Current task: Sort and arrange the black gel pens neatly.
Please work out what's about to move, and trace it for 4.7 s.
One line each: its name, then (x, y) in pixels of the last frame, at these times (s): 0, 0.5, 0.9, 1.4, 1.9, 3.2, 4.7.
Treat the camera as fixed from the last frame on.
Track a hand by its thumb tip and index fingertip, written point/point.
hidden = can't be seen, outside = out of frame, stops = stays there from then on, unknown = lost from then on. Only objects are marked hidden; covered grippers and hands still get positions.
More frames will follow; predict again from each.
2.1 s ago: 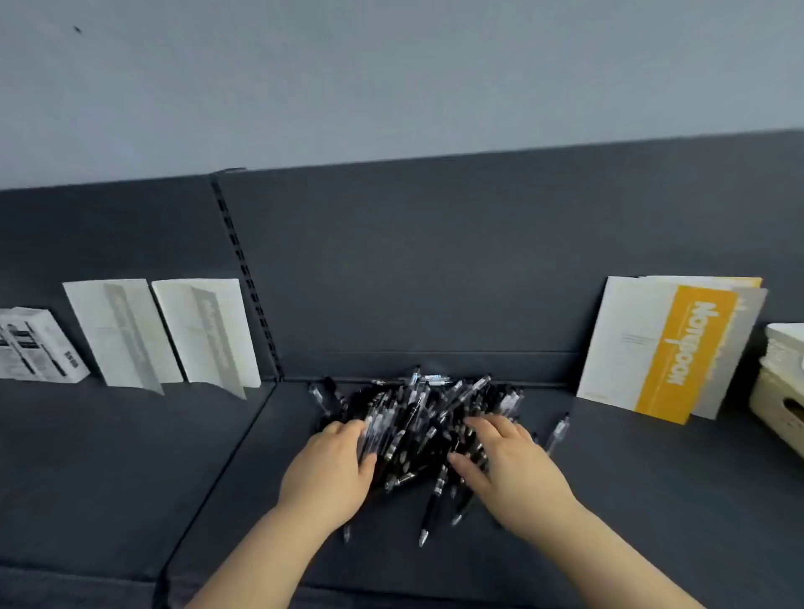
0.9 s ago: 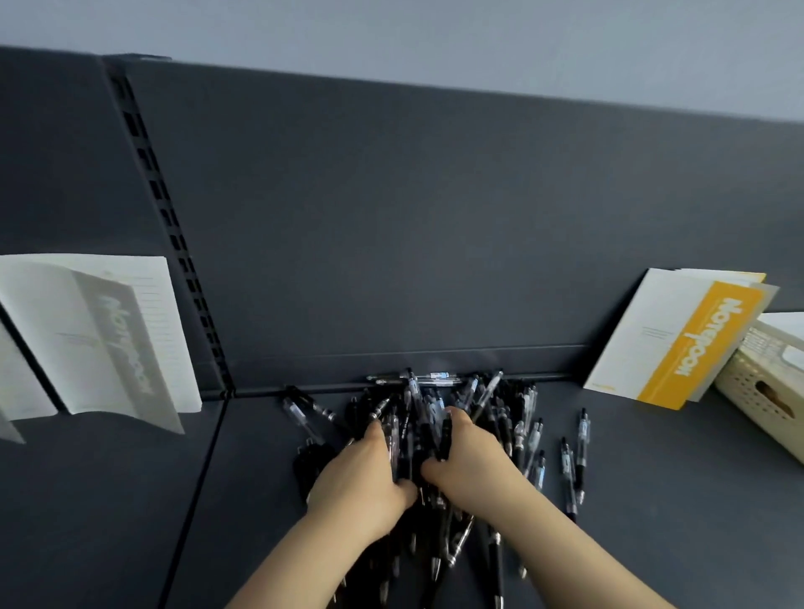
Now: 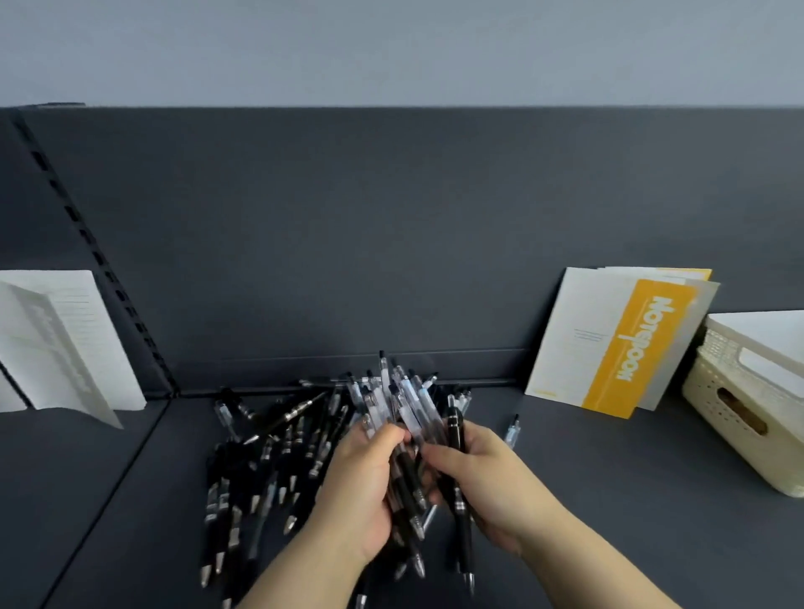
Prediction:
bunch of clear gel pens: (404, 446) (556, 472) (640, 496) (671, 474) (683, 481) (711, 482) (711, 482)
black gel pen: (460, 490) (622, 522) (709, 556) (736, 529) (773, 542) (582, 436) (495, 477)
few clear gel pens: hidden hidden hidden hidden hidden (479, 418) (409, 408)
left hand: (409, 436)/(424, 431) (565, 444)/(566, 434) (614, 432)/(656, 452) (597, 446)/(599, 440) (650, 430)/(637, 422) (506, 439)/(496, 427) (430, 423)/(427, 449)
right hand: (421, 450)/(409, 452) (567, 460)/(555, 466) (622, 481)/(609, 463) (661, 496)/(657, 482) (691, 454)/(697, 465) (567, 434)/(585, 442) (469, 439)/(458, 444)

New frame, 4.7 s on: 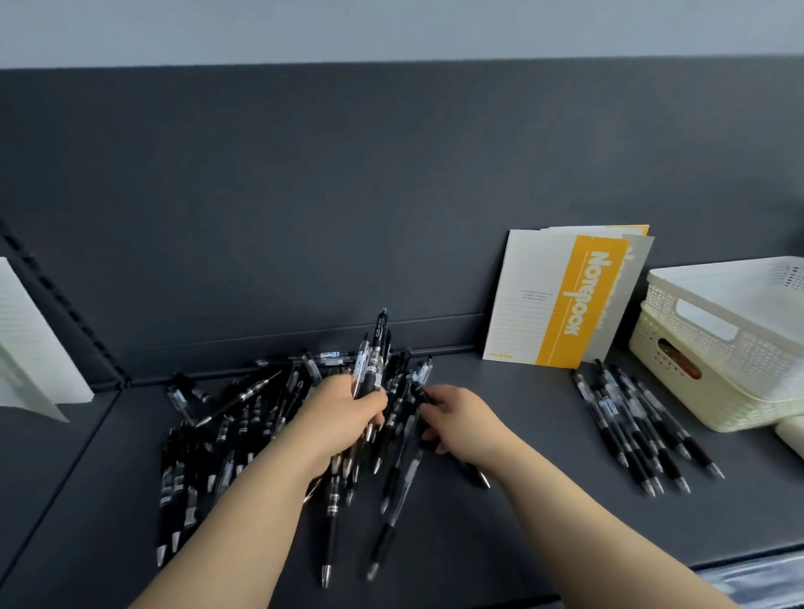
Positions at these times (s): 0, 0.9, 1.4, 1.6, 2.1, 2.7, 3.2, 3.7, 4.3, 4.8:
black gel pen: (450, 437) (542, 436) (542, 445) (538, 446) (531, 441) hidden hidden hidden hidden hidden
bunch of black gel pens: (377, 370) (533, 417) (543, 444) (534, 443) (524, 423) stops
few clear gel pens: (362, 377) (502, 439) (454, 433) (460, 442) (484, 418) (584, 419) (602, 407) (591, 424) stops
handful of mixed gel pens: hidden hidden hidden hidden hidden hidden hidden hidden (405, 401) (390, 387)
left hand: (383, 390)/(380, 414) (520, 419)/(520, 412) (461, 412)/(469, 420) (463, 418)/(474, 422) (489, 397)/(499, 397) (593, 398)/(604, 398) (614, 424)/(591, 416) (593, 409)/(613, 406) (415, 407)/(414, 383) (426, 398)/(396, 373)
right hand: (425, 404)/(415, 409) (513, 408)/(511, 400) (510, 423)/(518, 415) (509, 409)/(518, 391) (528, 408)/(523, 387) (640, 397)/(676, 420) (644, 412)/(625, 382) (630, 405)/(607, 383) (479, 410)/(467, 403) (418, 451)/(411, 436)

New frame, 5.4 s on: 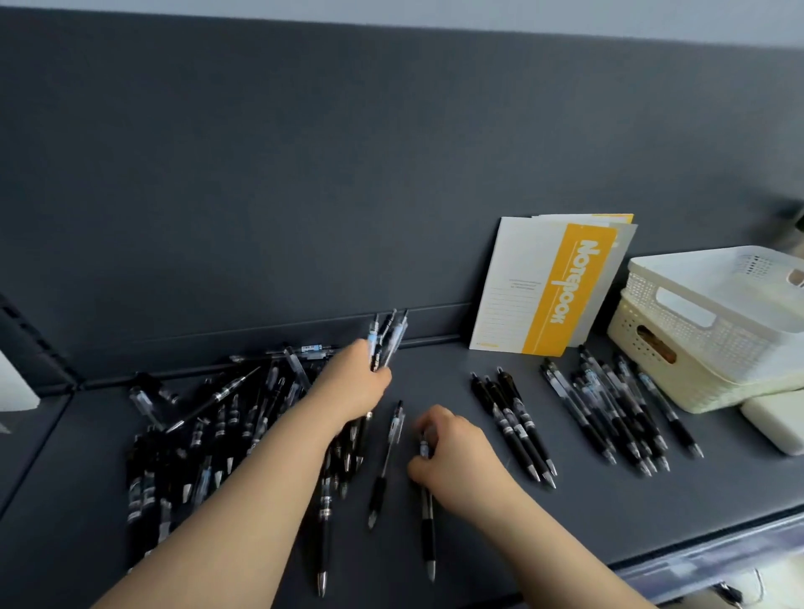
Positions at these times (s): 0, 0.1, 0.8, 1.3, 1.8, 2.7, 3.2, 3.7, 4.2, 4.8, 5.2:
handful of mixed gel pens: (374, 370) (362, 371) (482, 443) (526, 427) (547, 419) (488, 451) (500, 433) (621, 403) hidden hidden hidden
clear gel pen with black grip: (427, 502) (429, 484) (539, 422) (621, 392) hidden hidden hidden hidden hidden hidden hidden
left hand: (383, 365)/(374, 368) (374, 357)/(370, 357) (505, 416)/(511, 403) (536, 386)/(537, 395) (531, 369)/(558, 380) (486, 414)/(505, 417) (483, 392)/(499, 401) (577, 389)/(558, 369) (623, 414)/(628, 394) (466, 422)/(453, 399) (358, 428)/(352, 412)
right hand: (417, 453)/(414, 424) (419, 441)/(419, 397) (500, 379)/(500, 394) (601, 374)/(612, 386) (596, 372)/(589, 366) (510, 403)/(507, 377) (514, 399)/(504, 386) (623, 384)/(618, 373) (627, 394)/(620, 372) (505, 400)/(489, 385) (400, 430)/(390, 423)

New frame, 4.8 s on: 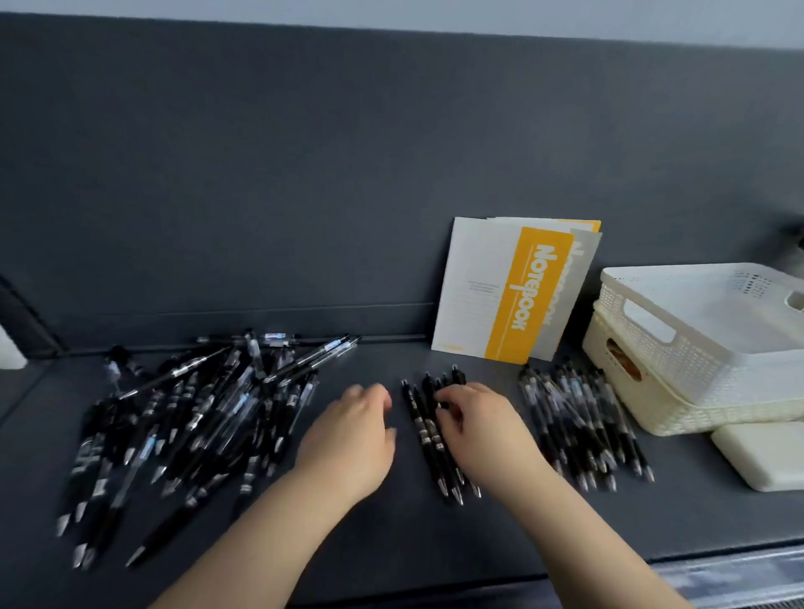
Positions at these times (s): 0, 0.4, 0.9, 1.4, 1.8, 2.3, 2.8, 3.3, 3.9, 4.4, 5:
handful of clear gel pens: hidden hidden (251, 390) (281, 390) (287, 376) (264, 319) (239, 304) (373, 363) (380, 397) (421, 398) (500, 400)
small bunch of gel pens: hidden hidden (315, 362) (336, 378) (326, 377) (313, 410) (288, 431) (456, 421) (503, 395) (496, 409) (607, 390)
left hand: (396, 416)/(390, 393) (293, 412)/(293, 397) (280, 390)/(257, 349) (291, 403)/(272, 369) (271, 394)/(268, 381) (274, 329)/(278, 312) (259, 306)/(262, 302) (398, 369)/(402, 359) (405, 399)/(406, 393) (443, 404)/(453, 392) (520, 405)/(528, 396)
right hand: (440, 399)/(431, 384) (336, 419)/(332, 412) (296, 365)/(308, 367) (323, 399)/(323, 372) (321, 393)/(315, 363) (267, 402)/(283, 391) (249, 425)/(251, 426) (414, 419)/(425, 414) (467, 397)/(500, 403) (466, 377)/(459, 390) (586, 377)/(609, 397)

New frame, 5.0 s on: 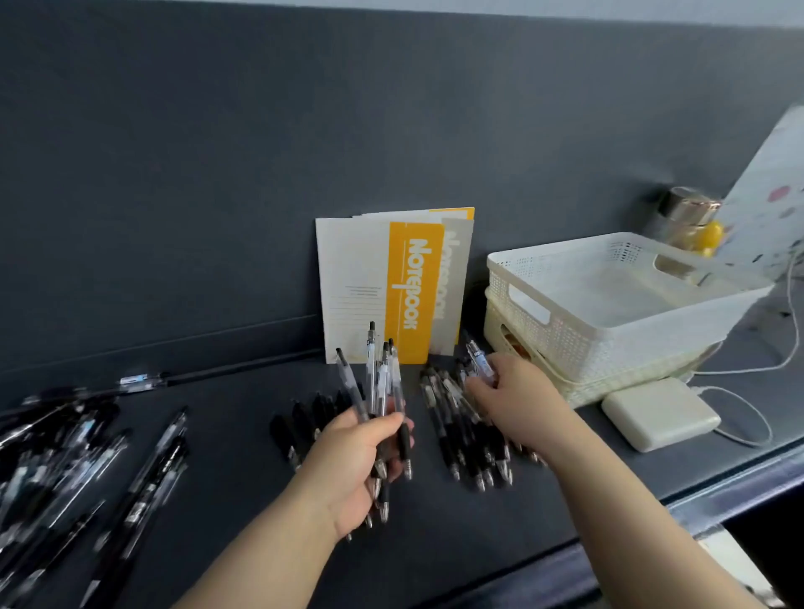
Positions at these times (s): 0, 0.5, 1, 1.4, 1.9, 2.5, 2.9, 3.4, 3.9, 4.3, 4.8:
handful of clear gel pens: (381, 414) (432, 416) (428, 408) (448, 400) (450, 400) hidden hidden hidden hidden hidden hidden
handful of black and clear gel pens: hidden hidden hidden hidden hidden hidden (14, 506) (36, 477) (43, 465) outside (94, 485)
few mixed gel pens: hidden hidden hidden hidden hidden (138, 492) (138, 492) (123, 498) (129, 500) (136, 489) (149, 477)
left hand: (402, 416)/(411, 405) (456, 420)/(465, 408) (450, 401)/(469, 388) (462, 412)/(469, 390) (472, 409)/(477, 395) (255, 419)/(258, 384) (21, 510)/(19, 466) (65, 476)/(19, 450) (39, 479)/(33, 464) (11, 452)/outside (127, 468)/(126, 454)
right hand: (471, 372)/(491, 391) (483, 372)/(478, 364) (471, 363)/(458, 378) (493, 367)/(499, 372) (478, 393)/(475, 374) (266, 435)/(262, 421) (124, 498)/(152, 454) (92, 471)/(133, 425) (100, 488)/(129, 422) (118, 458)/(101, 464) (114, 420)/(125, 441)

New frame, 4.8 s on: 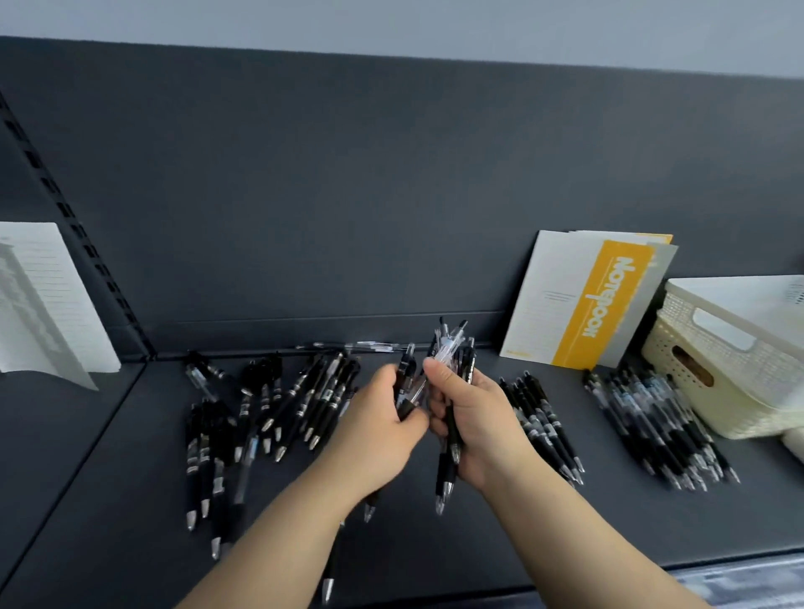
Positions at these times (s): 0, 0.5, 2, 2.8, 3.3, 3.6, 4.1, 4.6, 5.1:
handful of black and clear gel pens: (400, 408) (522, 430) (544, 395) (568, 390) (471, 437) (483, 454) (497, 450) (508, 450) (512, 456)
few mixed gel pens: (450, 408) (662, 419) (614, 432) (713, 395) (593, 432) (576, 423) (517, 388) (590, 427) (658, 398)
left hand: (421, 401)/(420, 390) (544, 402)/(539, 389) (563, 387)/(560, 375) (575, 375)/(581, 371) (481, 404)/(480, 419) (486, 417)/(486, 413) (507, 421)/(479, 385) (501, 403)/(480, 375) (534, 413)/(506, 380)
right hand: (421, 362)/(438, 378) (617, 387)/(652, 401) (581, 442)/(584, 414) (684, 386)/(694, 393) (555, 395)/(543, 388) (545, 389)/(536, 373) (505, 393)/(504, 370) (564, 378)/(556, 355) (659, 394)/(666, 396)

